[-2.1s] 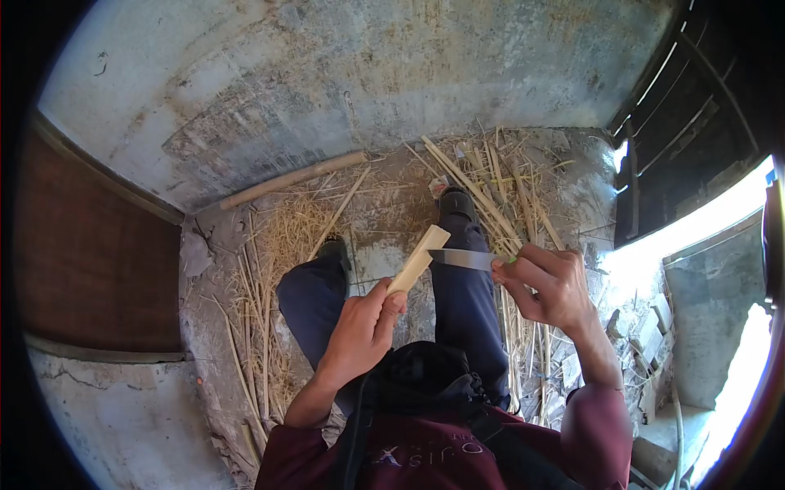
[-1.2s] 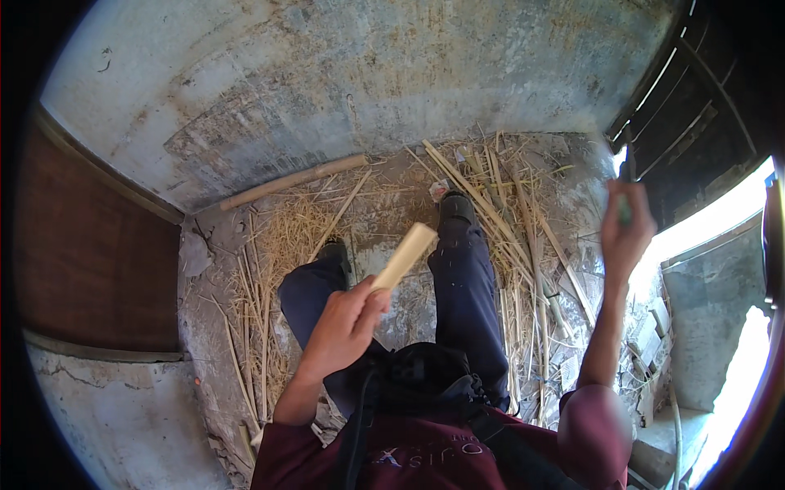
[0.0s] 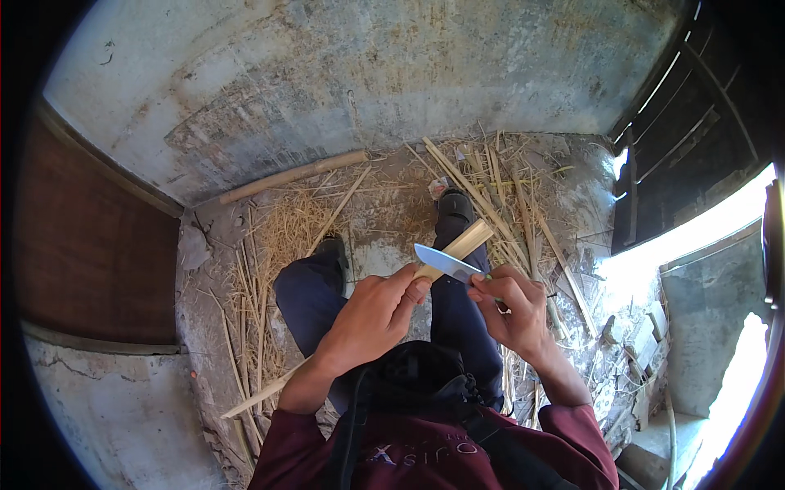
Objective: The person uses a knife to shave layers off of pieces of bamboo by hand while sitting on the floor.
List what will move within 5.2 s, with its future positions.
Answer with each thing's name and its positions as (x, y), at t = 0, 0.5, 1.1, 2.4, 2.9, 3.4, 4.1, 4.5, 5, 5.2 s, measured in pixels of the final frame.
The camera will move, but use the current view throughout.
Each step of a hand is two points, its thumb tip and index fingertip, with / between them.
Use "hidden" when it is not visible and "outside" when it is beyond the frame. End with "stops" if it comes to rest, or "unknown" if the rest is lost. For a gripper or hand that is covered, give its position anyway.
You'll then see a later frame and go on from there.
flat pale bamboo strip: (428, 273) (430, 272) (429, 272) (422, 304) (421, 314) (421, 316) (421, 304) (424, 318) (415, 307) (420, 318)
knife with green handle: (469, 273) (472, 269) (506, 260) (491, 285) (496, 296) (494, 298) (500, 288) (493, 303) (488, 297) (493, 308)
left hand: (427, 282)/(424, 283) (425, 285)/(422, 282) (423, 282)/(415, 290) (407, 318)/(409, 317) (414, 322)/(405, 328) (414, 327)/(409, 329) (417, 312)/(408, 322) (419, 329)/(402, 342) (410, 316)/(391, 335) (411, 327)/(393, 344)
right hand: (469, 292)/(476, 282) (477, 286)/(486, 276) (505, 279)/(522, 259) (505, 294)/(511, 286) (510, 304)/(514, 295) (509, 306)/(513, 297) (513, 295)/(518, 289) (506, 313)/(513, 306) (500, 309)/(509, 299) (506, 318)/(514, 308)

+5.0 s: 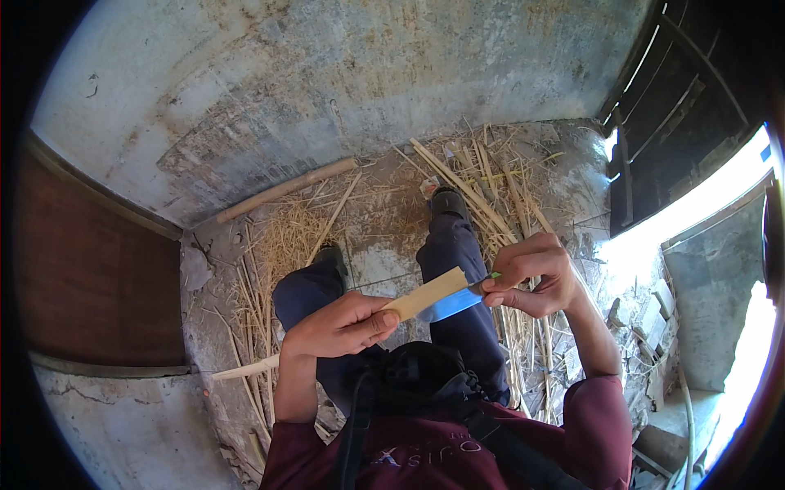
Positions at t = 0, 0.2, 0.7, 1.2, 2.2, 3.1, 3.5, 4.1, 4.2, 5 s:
flat pale bamboo strip: (404, 307) (409, 318) (411, 294) (423, 279) (411, 288) (415, 281) (408, 272) (413, 265) stops
knife with green handle: (475, 292) (479, 302) (518, 217) (481, 287) (488, 270) (480, 262) (480, 264) (484, 271) (484, 268) (480, 278)
left hand: (399, 317)/(384, 337) (400, 327)/(386, 345) (404, 306)/(398, 318) (410, 298)/(411, 305) (429, 305)/(419, 288) (424, 289)/(416, 297) (409, 282)/(411, 285) (410, 273)/(410, 292) stops
right hand: (488, 303)/(496, 293) (493, 311)/(501, 301) (521, 233)/(526, 224) (486, 302)/(495, 283) (512, 280)/(509, 274) (507, 272)/(504, 261) (499, 279)/(498, 267) (498, 285)/(498, 278) (496, 282)/(496, 275) (491, 294)/(490, 284)

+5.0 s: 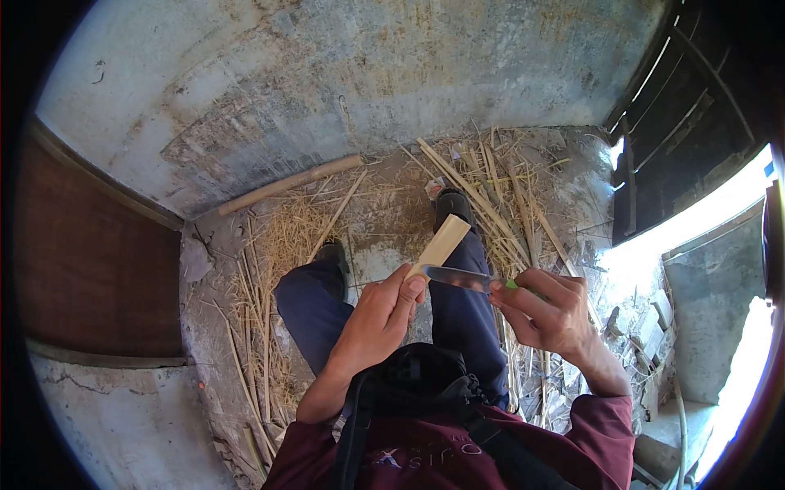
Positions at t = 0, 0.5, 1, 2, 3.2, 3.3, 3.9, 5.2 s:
flat pale bamboo strip: (422, 265) (422, 266) (420, 269) (414, 269) (409, 268) (410, 268) (400, 271) (394, 262)
knife with green handle: (488, 283) (494, 271) (491, 276) (494, 269) (479, 275) (480, 273) (510, 242) (488, 243)
left hand: (420, 276)/(419, 296) (417, 275)/(413, 297) (414, 279)/(415, 295) (409, 277)/(405, 296) (405, 277)/(404, 300) (406, 276)/(405, 299) (399, 280)/(396, 295) (391, 270)/(390, 289)
right hand: (499, 299)/(498, 289) (504, 286)/(511, 285) (503, 290)/(509, 288) (504, 286)/(506, 279) (486, 292)/(487, 285) (486, 289)/(489, 283) (519, 257)/(523, 255) (495, 258)/(498, 252)

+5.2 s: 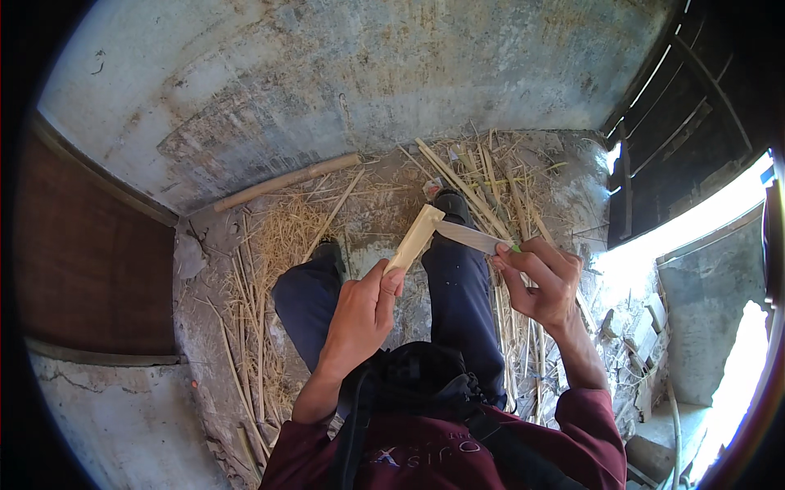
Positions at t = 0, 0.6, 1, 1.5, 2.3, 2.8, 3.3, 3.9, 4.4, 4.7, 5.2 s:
flat pale bamboo strip: (400, 262) (397, 272) (401, 276) (396, 279) (399, 270) (385, 274) (393, 278) (397, 277) (390, 334) (383, 290) (372, 265)
knife with green handle: (494, 245) (473, 274) (479, 268) (519, 237) (494, 250) (528, 223) (471, 273) (554, 212) (533, 231) (527, 245) (485, 289)
left hand: (397, 270)/(394, 289) (394, 283)/(392, 298) (398, 287)/(397, 299) (390, 288)/(390, 308) (397, 282)/(392, 296) (384, 286)/(383, 302) (392, 290)/(391, 298) (392, 286)/(393, 306) (388, 345)/(392, 359) (387, 297)/(384, 305) (375, 278)/(378, 290)
right hand: (500, 259)/(504, 254) (482, 289)/(483, 282) (485, 283)/(488, 276) (528, 251)/(532, 250) (499, 267)/(503, 260) (531, 242)/(535, 239) (480, 288)/(480, 280) (558, 214)/(556, 206) (535, 230)/(536, 217) (537, 240)/(535, 224) (487, 305)/(495, 290)

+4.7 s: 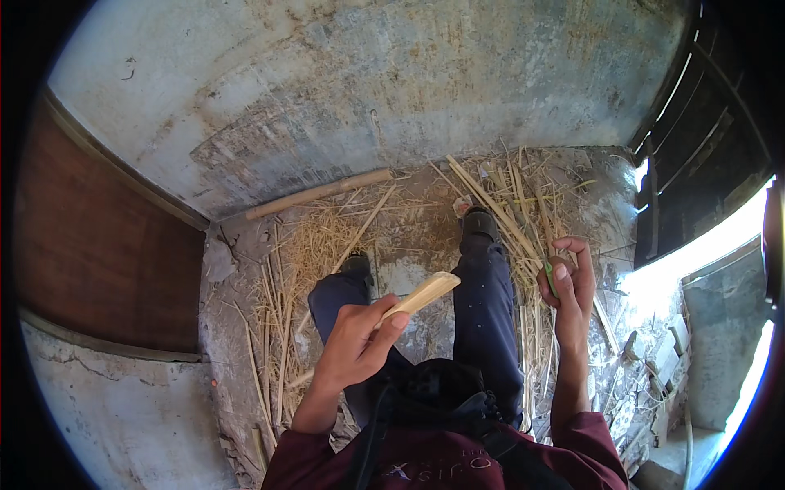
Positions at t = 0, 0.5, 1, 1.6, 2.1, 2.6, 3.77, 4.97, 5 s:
flat pale bamboo strip: (405, 306) (396, 282) (414, 290) (424, 307) (414, 290) (415, 286) (416, 297) stops
knife with green handle: (547, 267) (502, 310) (491, 307) (545, 228) (484, 300) (487, 293) (524, 251) (507, 271) (535, 242)
left hand: (407, 314)/(405, 321) (397, 295)/(401, 306) (414, 302)/(412, 296) (418, 314)/(415, 321) (412, 300)/(409, 313) (414, 296)/(414, 302) (417, 310)/(414, 306) (412, 305)/(412, 308) (410, 307)/(410, 312)
right hand: (557, 262)/(556, 246) (504, 325)/(511, 311) (496, 324)/(496, 312) (549, 255)/(552, 252) (492, 316)/(492, 306) (495, 306)/(493, 298) (534, 264)/(534, 259) (528, 270)/(531, 267) (542, 255)/(546, 254)

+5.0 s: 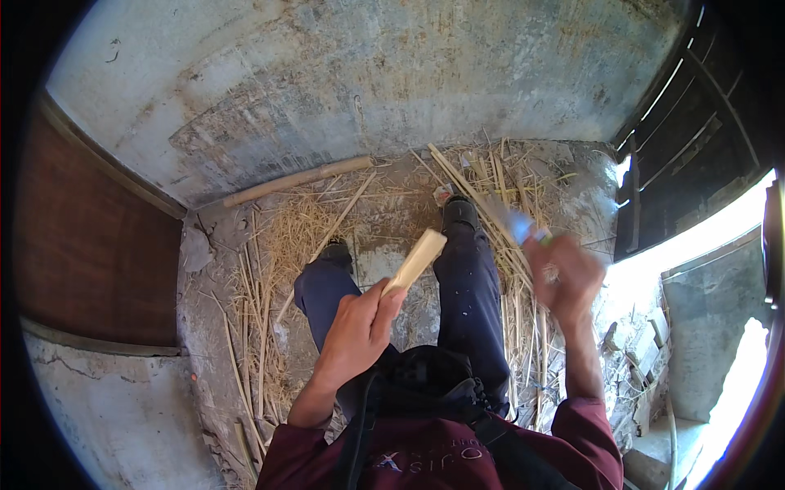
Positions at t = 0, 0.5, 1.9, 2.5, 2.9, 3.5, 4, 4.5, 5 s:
flat pale bamboo strip: (401, 281) (401, 280) (399, 280) (395, 281) (410, 275) (345, 263) (336, 170) (331, 180) (341, 186)
knife with green handle: (525, 230) (477, 285) (471, 285) (545, 222) (492, 246) (495, 242) (474, 248) (493, 245) (495, 267)
left hand: (400, 294)/(398, 299) (401, 289)/(399, 292) (399, 289)/(397, 298) (394, 290)/(390, 313) (412, 278)/(392, 303) (392, 235)/(371, 236) (325, 197)/(339, 177) (349, 183)/(352, 168) (316, 125)/(337, 103)
right hand: (531, 243)/(535, 242) (485, 299)/(482, 288) (479, 299)/(476, 289) (547, 233)/(550, 233) (473, 252)/(479, 216) (472, 247)/(473, 256) (448, 259)/(444, 261) (468, 259)/(464, 260) (495, 270)/(482, 257)

